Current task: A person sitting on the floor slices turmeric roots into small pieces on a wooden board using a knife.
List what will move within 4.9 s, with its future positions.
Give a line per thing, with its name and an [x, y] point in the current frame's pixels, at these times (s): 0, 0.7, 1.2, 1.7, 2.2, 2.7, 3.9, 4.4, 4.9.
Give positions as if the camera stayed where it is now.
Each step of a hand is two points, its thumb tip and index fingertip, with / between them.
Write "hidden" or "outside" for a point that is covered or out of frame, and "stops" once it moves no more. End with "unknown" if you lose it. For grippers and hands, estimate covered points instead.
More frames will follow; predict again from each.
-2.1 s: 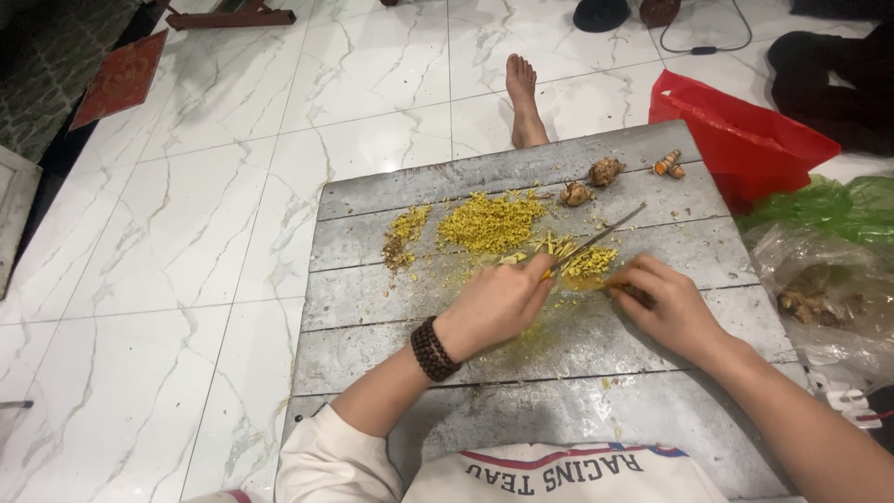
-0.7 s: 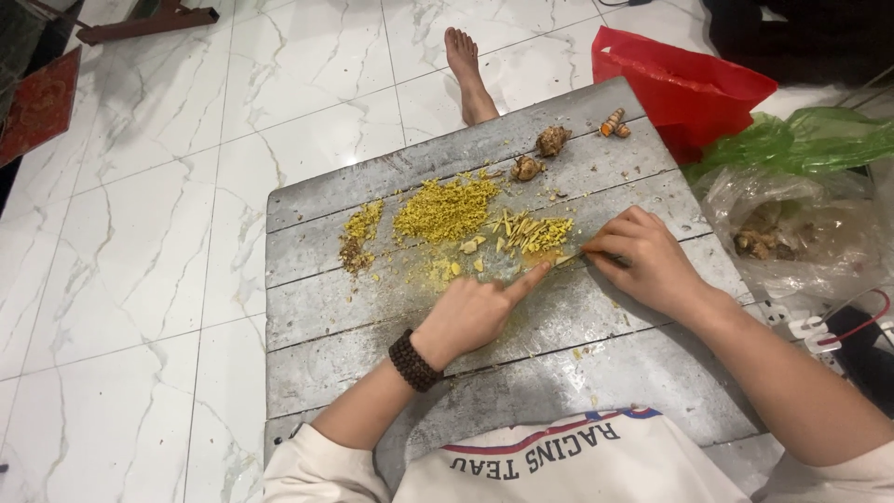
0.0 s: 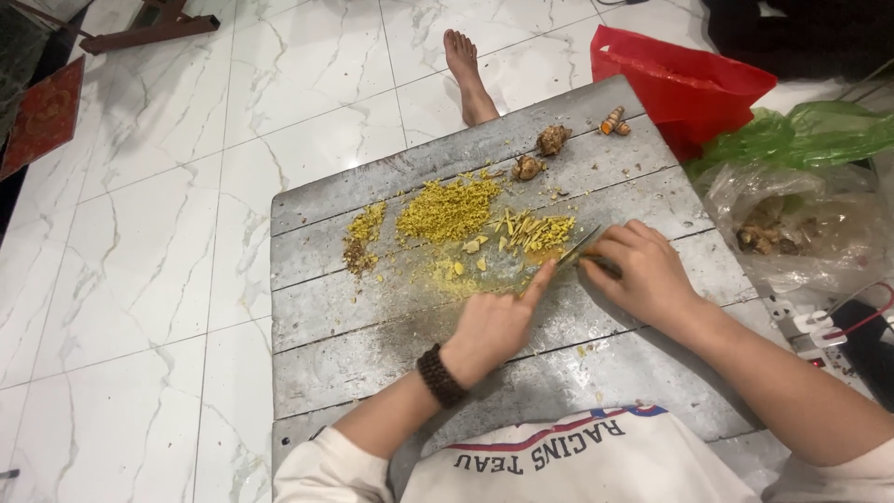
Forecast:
small knife with yellow handle: [559, 261] [557, 258] [565, 262] [566, 263] [561, 266] [556, 261] [562, 258] [564, 257] [573, 248]
small turmeric piece: [576, 260] [567, 251] [574, 250] [575, 252] [579, 242] [587, 240] stops
left hand: [517, 309]/[551, 265] [522, 310]/[551, 268] [536, 314]/[560, 265] [533, 313]/[558, 264] [534, 332]/[558, 270] [532, 324]/[551, 262] [539, 312]/[556, 257] [539, 315]/[559, 258] [547, 310]/[571, 249]
right hand: [585, 263]/[590, 255] [572, 271]/[573, 258] [572, 274]/[581, 255] [571, 274]/[584, 268] [579, 255]/[589, 246] [591, 256]/[594, 239] [589, 245]/[587, 233] stops

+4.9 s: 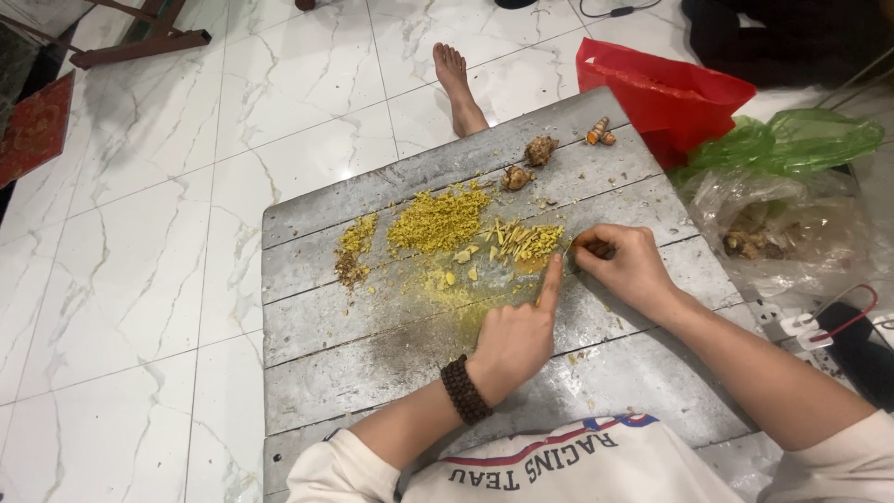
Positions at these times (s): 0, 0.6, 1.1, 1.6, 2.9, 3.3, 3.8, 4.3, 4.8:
small knife with yellow handle: [559, 257] [558, 261] [561, 262] [550, 275] [560, 263] [558, 264] [552, 274] [549, 268] [541, 276]
left hand: [535, 318]/[557, 258] [534, 326]/[553, 267] [541, 322]/[556, 265] [538, 337]/[541, 277] [540, 329]/[554, 267] [534, 330]/[553, 264] [533, 336]/[552, 277] [526, 330]/[538, 269] [517, 330]/[535, 275]

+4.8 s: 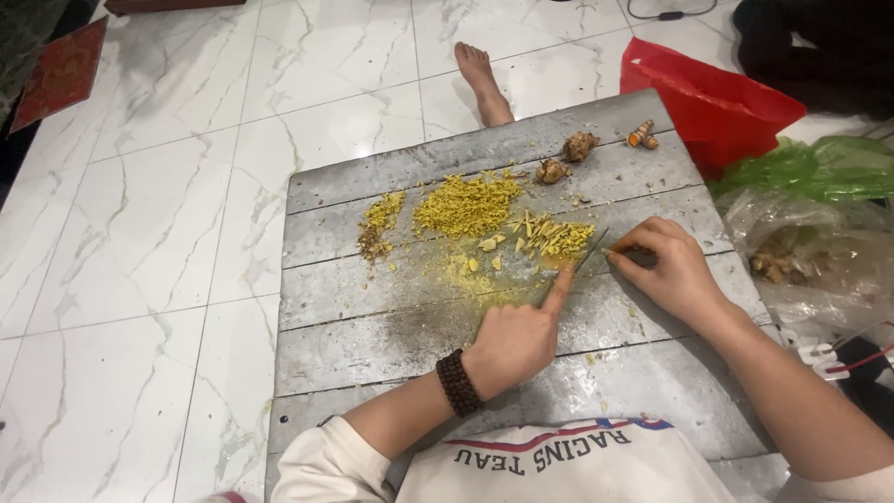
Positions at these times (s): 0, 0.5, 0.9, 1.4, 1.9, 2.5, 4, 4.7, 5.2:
right hand: [616, 259]/[617, 250] [608, 262]/[606, 253] [609, 267]/[605, 256] [610, 262]/[607, 255] [608, 263]/[606, 254] [612, 263]/[610, 256] [599, 283]/[604, 265] [591, 281]/[600, 258] [592, 282]/[601, 262]

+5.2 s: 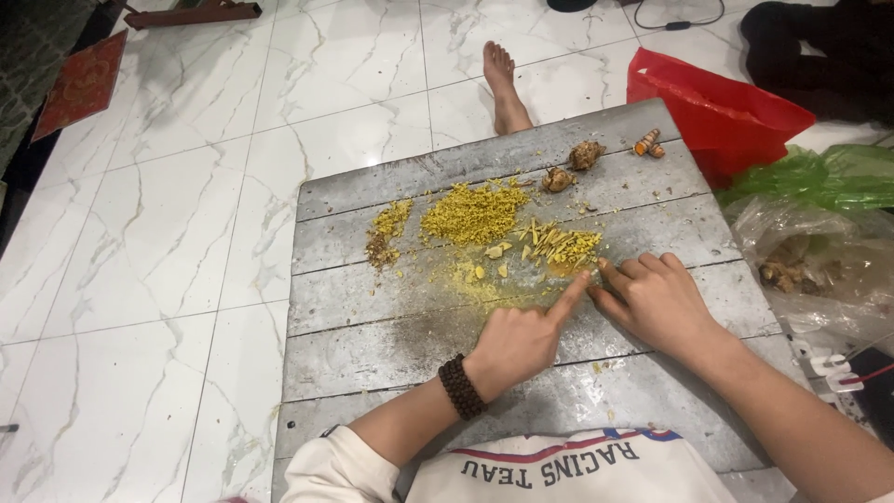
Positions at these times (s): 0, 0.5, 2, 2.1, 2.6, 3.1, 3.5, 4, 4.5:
right hand: [595, 290]/[605, 270] [596, 291]/[612, 287] [601, 287]/[603, 271] [603, 288]/[604, 272] [603, 286]/[606, 272] [602, 286]/[608, 277] stops

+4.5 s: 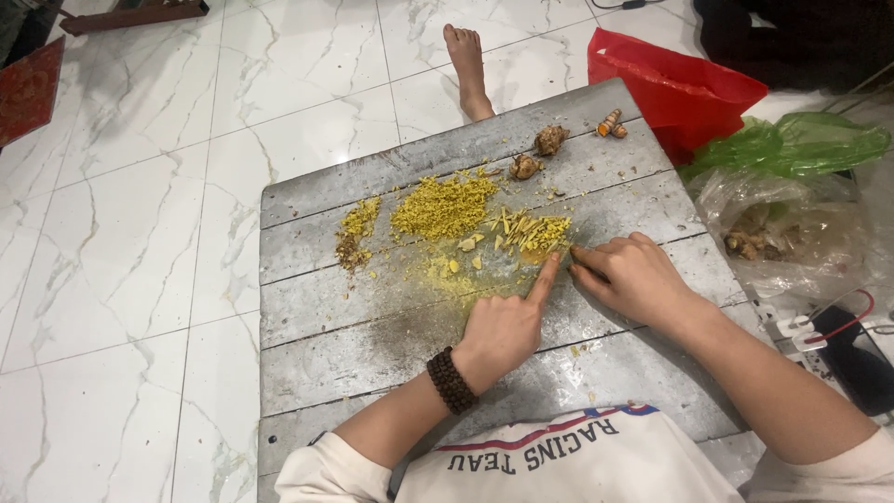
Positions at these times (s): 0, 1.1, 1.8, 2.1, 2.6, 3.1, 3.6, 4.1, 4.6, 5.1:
small turmeric piece: [568, 251] [573, 255] [572, 254] [574, 251] [575, 251] [575, 250] [575, 251] [574, 250] [576, 252] [594, 244]
left hand: [521, 310]/[552, 255] [524, 311]/[556, 267] [519, 319]/[551, 278] [525, 309]/[557, 265] [529, 306]/[557, 262] [530, 311]/[557, 268] [530, 309]/[555, 263] [528, 305]/[553, 262] [526, 308]/[558, 267] [524, 311]/[557, 268]
right hand: [579, 272]/[581, 265] [581, 270]/[581, 261] [578, 265]/[578, 254] [580, 265]/[581, 257] [583, 265]/[582, 258] [583, 267]/[581, 260] [586, 270]/[585, 261] [586, 270]/[583, 260] [591, 270]/[584, 259] [598, 250]/[591, 239]

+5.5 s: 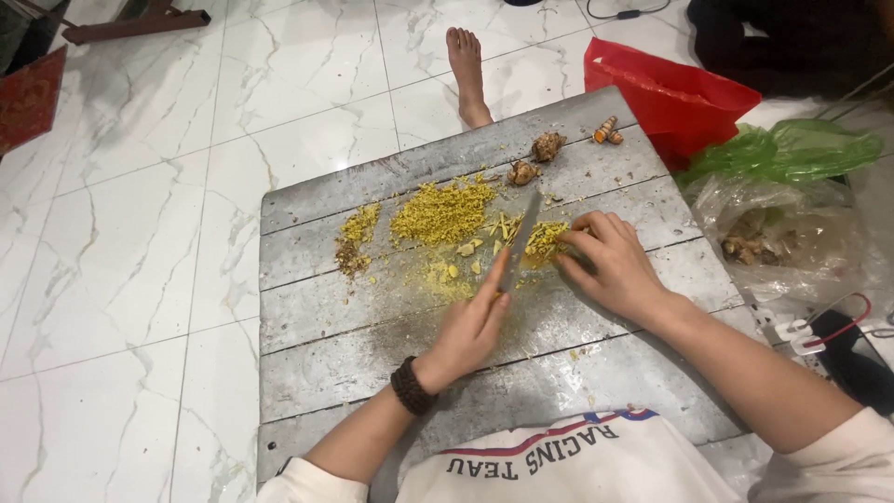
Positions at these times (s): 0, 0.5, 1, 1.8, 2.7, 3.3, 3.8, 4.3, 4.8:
small knife with yellow handle: [514, 251] [527, 254] [541, 274] [543, 263] [543, 266] [554, 272] [551, 271] [546, 267] [554, 269]
small turmeric piece: [560, 246] [548, 263] [571, 260] stops
left hand: [503, 294]/[505, 247] [511, 295]/[517, 249] [515, 306]/[530, 281] [522, 302]/[538, 266] [507, 316]/[536, 274] [516, 320]/[549, 279] [517, 315]/[547, 278] [514, 317]/[540, 273] [517, 318]/[548, 278]
right hand: [560, 260]/[561, 242] [557, 273]/[558, 269] [587, 269]/[574, 260] [578, 266]/[572, 256] [579, 265]/[580, 261] [575, 267]/[578, 263] [578, 265]/[578, 259] stops

